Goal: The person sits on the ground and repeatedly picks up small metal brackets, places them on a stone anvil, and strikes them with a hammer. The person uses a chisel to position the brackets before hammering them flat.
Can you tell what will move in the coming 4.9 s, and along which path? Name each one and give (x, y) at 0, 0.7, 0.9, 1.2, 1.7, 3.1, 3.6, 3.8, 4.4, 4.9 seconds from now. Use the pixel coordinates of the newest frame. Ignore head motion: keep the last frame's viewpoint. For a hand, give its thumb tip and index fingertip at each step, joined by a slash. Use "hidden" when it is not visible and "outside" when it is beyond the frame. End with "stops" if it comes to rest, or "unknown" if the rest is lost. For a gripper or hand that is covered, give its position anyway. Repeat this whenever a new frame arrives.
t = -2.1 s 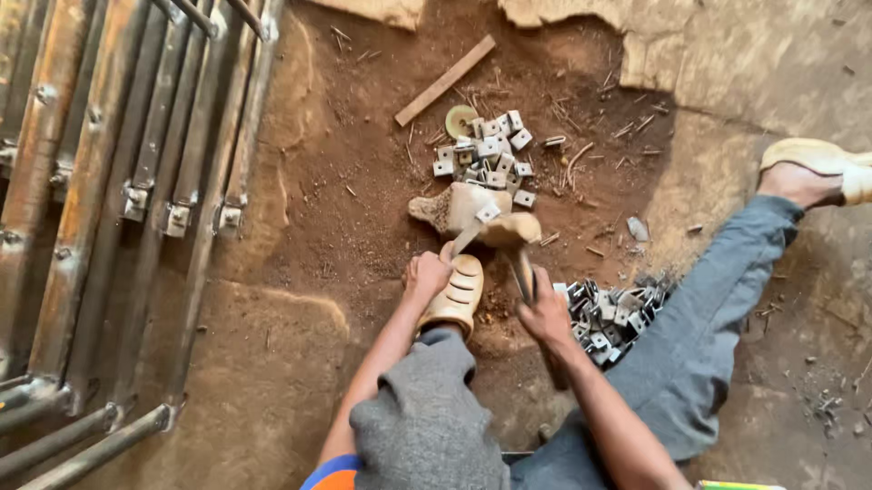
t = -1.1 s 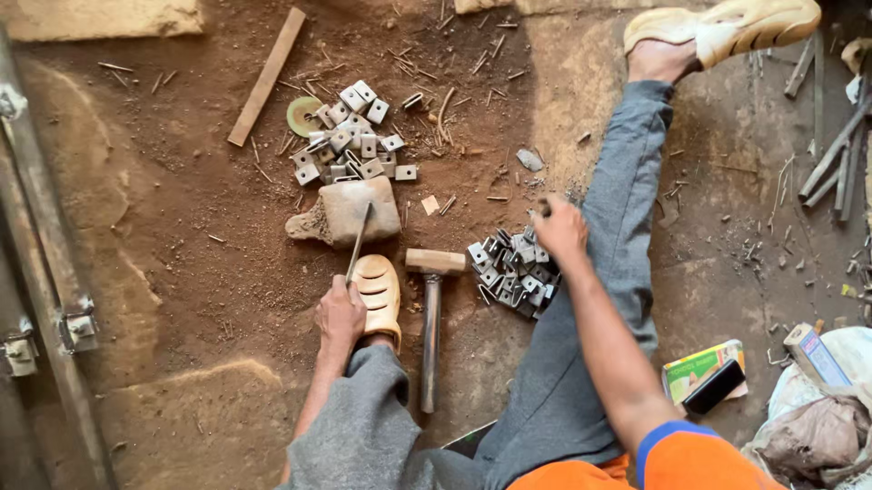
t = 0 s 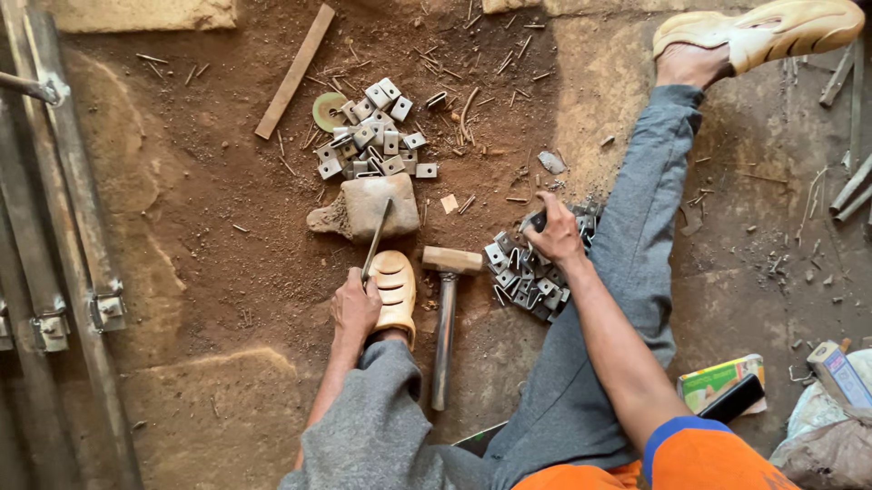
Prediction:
metal-handled hammer: (448, 297) (448, 297) (448, 297) (448, 297) (448, 297) (455, 293) (469, 259) (591, 174) (448, 168) (430, 207)
flat metal chisel bar: (376, 240) (348, 249) (355, 246) (351, 239) (350, 238) (374, 230) (374, 230) (374, 232) (378, 237) (382, 236)
small metal bracket: (535, 220) (460, 198) (406, 192) (390, 191) (397, 204) (391, 202) (390, 199) (389, 201) (393, 205) (396, 206)
left hand: (373, 277)/(363, 279) (340, 293)/(344, 287) (341, 282)/(342, 289) (339, 270)/(337, 280) (333, 266)/(341, 286) (356, 243)/(349, 266) (358, 247)/(356, 266) stops
right hand: (531, 224)/(539, 194) (458, 207)/(459, 162) (408, 206)/(394, 164) (399, 201)/(390, 180) (401, 193)/(397, 192) (446, 321)/(470, 308) (466, 293)/(474, 272) (510, 221)/(521, 200) (461, 209)/(464, 168) (441, 226)/(442, 190)

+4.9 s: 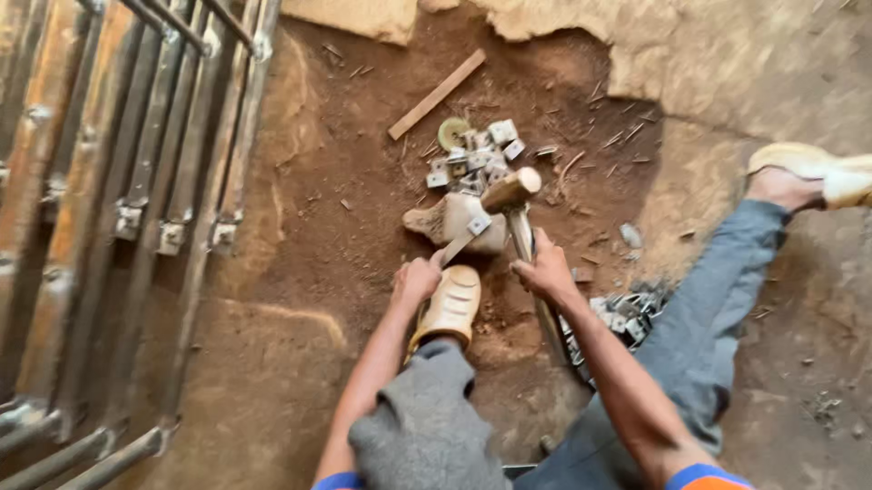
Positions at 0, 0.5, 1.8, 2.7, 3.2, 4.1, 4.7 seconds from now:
metal-handled hammer: (519, 229) (527, 227) (515, 254) (506, 325) stops
small metal bracket: hidden hidden hidden hidden (588, 262) (491, 215) (478, 220)
left hand: (438, 244)/(422, 259) (438, 239)/(421, 256) (444, 248)/(427, 266) (451, 269)/(440, 273) (445, 273)/(439, 274) (427, 261)/(422, 274) (438, 245)/(422, 266)
right hand: (517, 251)/(529, 219) (526, 245)/(531, 225) (519, 283)/(532, 257) (538, 317)/(549, 308) (581, 267)/(589, 252) (489, 222)/(489, 205) (488, 220)/(470, 212)

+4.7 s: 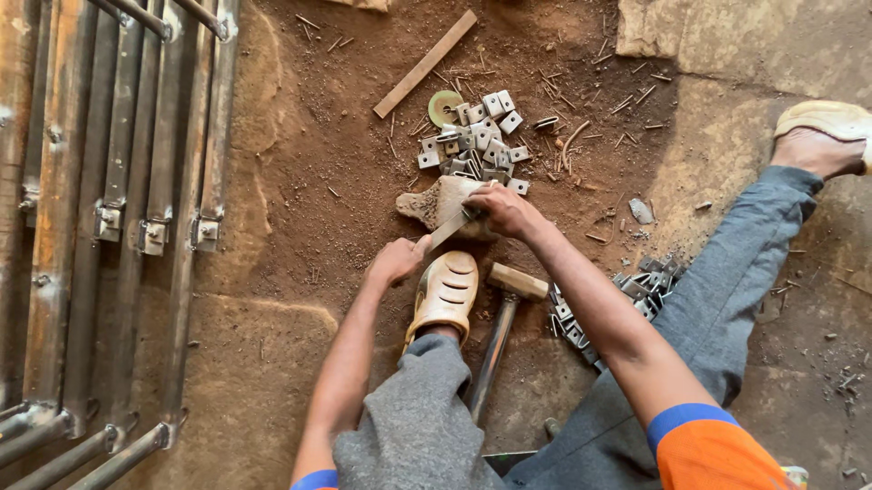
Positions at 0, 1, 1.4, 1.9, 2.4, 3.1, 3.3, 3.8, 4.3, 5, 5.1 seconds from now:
metal-handled hammer: (507, 316) (533, 290) (791, 220) (578, 163) (533, 217) (540, 187) (569, 205) (562, 197) (545, 198) (520, 320) (510, 314)
flat metal chisel bar: (448, 229) (447, 231) (450, 227) (447, 226) (446, 238) (450, 231) (451, 229) (453, 230) (452, 233) (470, 196) (466, 200)
small metal bracket: (471, 210) (470, 205) (472, 204) (470, 203) (471, 215) (472, 209) (473, 206) (475, 208) (476, 209) (496, 162) (498, 155)
left hand: (430, 237)/(416, 259) (429, 241)/(417, 255) (432, 239)/(419, 254) (431, 236)/(418, 252) (432, 237)/(418, 255) (433, 236)/(416, 251) (433, 237)/(419, 256) (435, 237)/(418, 255) (436, 240)/(421, 257) (446, 238)/(438, 236) (441, 244)/(437, 241)
right hand: (482, 209)/(462, 202) (521, 315)/(525, 305) (632, 190)/(654, 169) (553, 207)/(575, 182) (516, 244)/(536, 213) (538, 229)/(551, 198) (534, 232)/(547, 210) (530, 233)/(559, 201) (528, 231)/(548, 204) (506, 340)/(523, 313) (512, 338)/(523, 313)

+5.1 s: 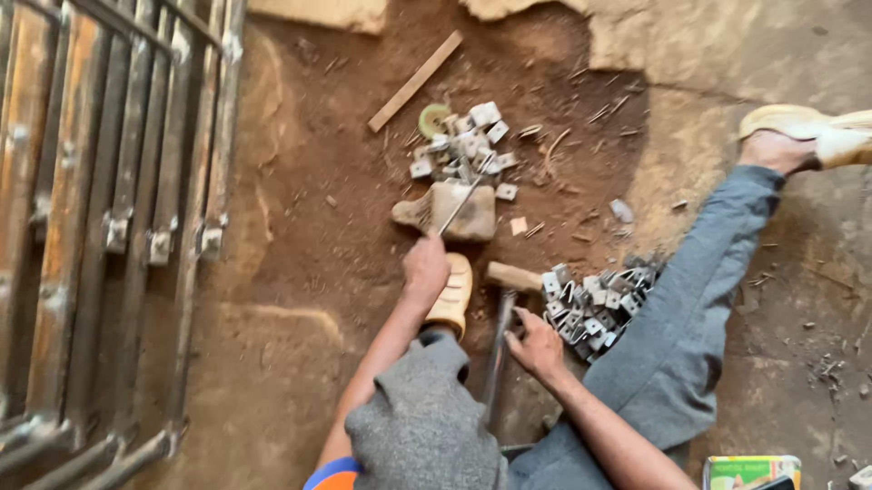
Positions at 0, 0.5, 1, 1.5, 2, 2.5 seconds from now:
flat metal chisel bar: (459, 206) (456, 248) (449, 243) (443, 239) (419, 250) (398, 279)
small metal bracket: hidden hidden (611, 281) (561, 259) (469, 217) (462, 228)
left hand: (436, 246)/(433, 245) (439, 280)/(429, 280) (441, 276)/(430, 277) (431, 268)/(423, 274) (402, 285)/(405, 288) (384, 313)/(389, 312)
right hand: (507, 334)/(516, 310) (594, 284)/(608, 278) (623, 290)/(622, 276) (564, 261)/(564, 257) (479, 215)/(480, 209) (510, 297)/(519, 281)

